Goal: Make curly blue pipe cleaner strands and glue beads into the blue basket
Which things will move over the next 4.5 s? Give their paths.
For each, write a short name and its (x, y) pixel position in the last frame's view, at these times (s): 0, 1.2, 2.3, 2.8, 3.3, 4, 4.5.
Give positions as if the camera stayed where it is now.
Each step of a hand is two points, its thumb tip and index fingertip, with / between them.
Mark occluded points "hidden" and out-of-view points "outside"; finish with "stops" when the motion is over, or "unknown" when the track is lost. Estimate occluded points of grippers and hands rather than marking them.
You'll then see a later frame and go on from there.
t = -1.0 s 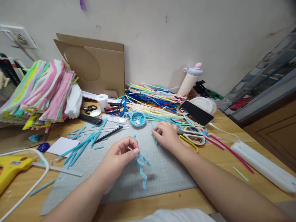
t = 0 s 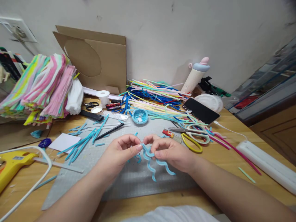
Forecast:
bunch of curly blue pipe cleaner strands: (148, 162) (149, 166) (148, 165) (148, 154) (152, 168) (149, 208) (153, 204)
curly blue pipe cleaner strand: (160, 162) (165, 150) (159, 138) stops
left hand: (145, 145)/(142, 147) (146, 147)/(142, 150) (142, 140)/(144, 136) unknown
right hand: (155, 156)/(154, 159) (159, 143)/(160, 150) (153, 153)/(155, 157) (151, 141)/(151, 146) (156, 153)/(154, 155) (150, 185)/(150, 190) (152, 184)/(150, 186)

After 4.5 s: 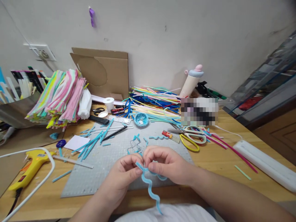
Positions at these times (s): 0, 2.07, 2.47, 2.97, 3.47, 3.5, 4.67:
bunch of curly blue pipe cleaner strands: (149, 183) hidden (99, 191) (144, 152) (141, 156) (141, 155) (140, 152)
yellow hot glue gun: (35, 162) (14, 175) (134, 143) (187, 118) (170, 147) (170, 149) (173, 151)
right hand: (148, 167)/(148, 172) (2, 191)/(1, 189) (125, 160)/(123, 159) (178, 128)/(175, 123) (167, 150)/(159, 154) (167, 150)/(159, 155) (168, 152)/(168, 163)

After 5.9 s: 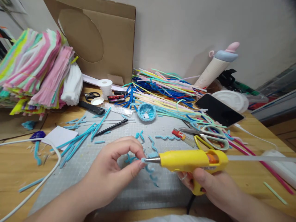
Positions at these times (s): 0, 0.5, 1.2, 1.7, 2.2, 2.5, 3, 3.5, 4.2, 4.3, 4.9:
bunch of curly blue pipe cleaner strands: (150, 170) (149, 168) (148, 165) (148, 163) (142, 154) (130, 136) (131, 137) (130, 139) (150, 188) (148, 192) (147, 196)
curly blue pipe cleaner strand: (154, 147) (154, 147) (154, 147) (154, 147) (154, 147) (154, 147) (154, 147) (152, 142) (179, 170) (180, 172) (165, 167)
yellow hot glue gun: (193, 163) (193, 163) (193, 162) (192, 162) (195, 156) (203, 146) (203, 171) (211, 166) stops
left hand: (146, 159)/(145, 164) (143, 159)/(143, 163) (141, 157)/(142, 162) (140, 156)/(142, 160) (133, 152)/(137, 155) (121, 135)/(121, 136) (121, 135)/(119, 136) (122, 134)/(119, 137) (147, 167)/(142, 167) (147, 171)/(142, 170) (146, 175)/(145, 173)
right hand: (195, 171)/(188, 184) (195, 168)/(189, 185) (192, 168)/(190, 184) (187, 168)/(182, 175) (189, 158)/(181, 166) (204, 147)/(186, 151) (200, 165)/(212, 184) (152, 149)/(154, 149) (175, 168)/(173, 166) (174, 168)/(172, 167) (159, 165)/(162, 164)

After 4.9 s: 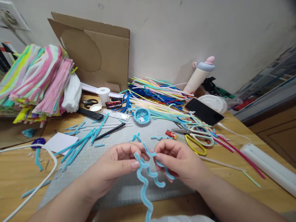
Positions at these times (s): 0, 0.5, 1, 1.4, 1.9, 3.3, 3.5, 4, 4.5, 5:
bunch of curly blue pipe cleaner strands: (143, 179) (146, 179) (146, 185) (146, 186) (146, 186) (152, 182) (151, 180) (150, 176) stops
curly blue pipe cleaner strand: (159, 162) (166, 168) (165, 181) (163, 183) (162, 184) (157, 172) (154, 168) hidden hidden hidden
left hand: (142, 164)/(141, 164) (144, 164)/(144, 165) (146, 173)/(145, 172) (146, 172)/(144, 172) (146, 174)/(143, 173) (151, 170)/(147, 171) (150, 168)/(145, 170) (149, 164)/(144, 164) stops
right hand: (152, 157)/(156, 158) (159, 164)/(160, 164) (161, 177)/(160, 175) (159, 179)/(158, 178) (157, 181)/(157, 179) (155, 166)/(155, 165) (154, 169)/(152, 163) (155, 164)/(150, 164) (156, 164)/(150, 165) (158, 164)/(151, 165)

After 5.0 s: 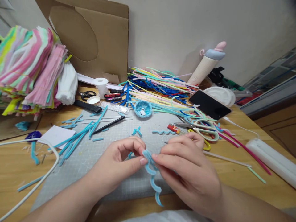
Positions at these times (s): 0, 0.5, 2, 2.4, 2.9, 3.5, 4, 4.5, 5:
bunch of curly blue pipe cleaner strands: (152, 173) (152, 172) (152, 175) (152, 176) (153, 174) (149, 158) (147, 156) (147, 155) (146, 172)
left hand: (150, 158)/(143, 159) (150, 160)/(143, 161) (150, 162)/(144, 162) (150, 162)/(145, 163) (150, 165)/(151, 170) (143, 160)/(149, 164) (141, 160)/(148, 163) (141, 160)/(148, 162) (147, 161)/(153, 163)
right hand: (160, 160)/(152, 162) (160, 163)/(152, 164) (161, 162)/(152, 167) (160, 167)/(154, 168) (153, 164)/(155, 168) (152, 162)/(153, 165) (152, 164)/(151, 166) (152, 164)/(152, 168) (154, 162)/(154, 165)

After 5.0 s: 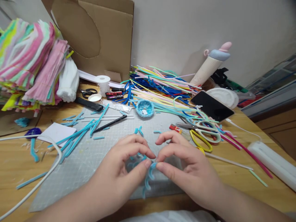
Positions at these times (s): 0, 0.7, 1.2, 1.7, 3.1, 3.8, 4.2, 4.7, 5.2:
bunch of curly blue pipe cleaner strands: (149, 173) (150, 190) (149, 191) (144, 172) (139, 164) (144, 158) (148, 167) (147, 171) (149, 168)
curly blue pipe cleaner strand: (159, 132) (159, 132) (159, 132) (159, 132) (178, 139) (177, 145) (168, 152) (165, 153) (166, 154)
left hand: (150, 162)/(156, 163) (156, 171)/(155, 174) (158, 179)/(157, 176) (147, 154)/(143, 156) (137, 138)/(139, 139) (137, 133)/(137, 135) (142, 142)/(141, 142) (143, 144)/(144, 144) (143, 141)/(141, 143)
right hand: (157, 163)/(158, 166) (153, 171)/(155, 172) (152, 174)/(154, 174) (181, 136)/(179, 135) (171, 128)/(173, 128) (171, 136)/(171, 136) (163, 143)/(163, 145) (163, 146)/(161, 148) (164, 150)/(163, 152)

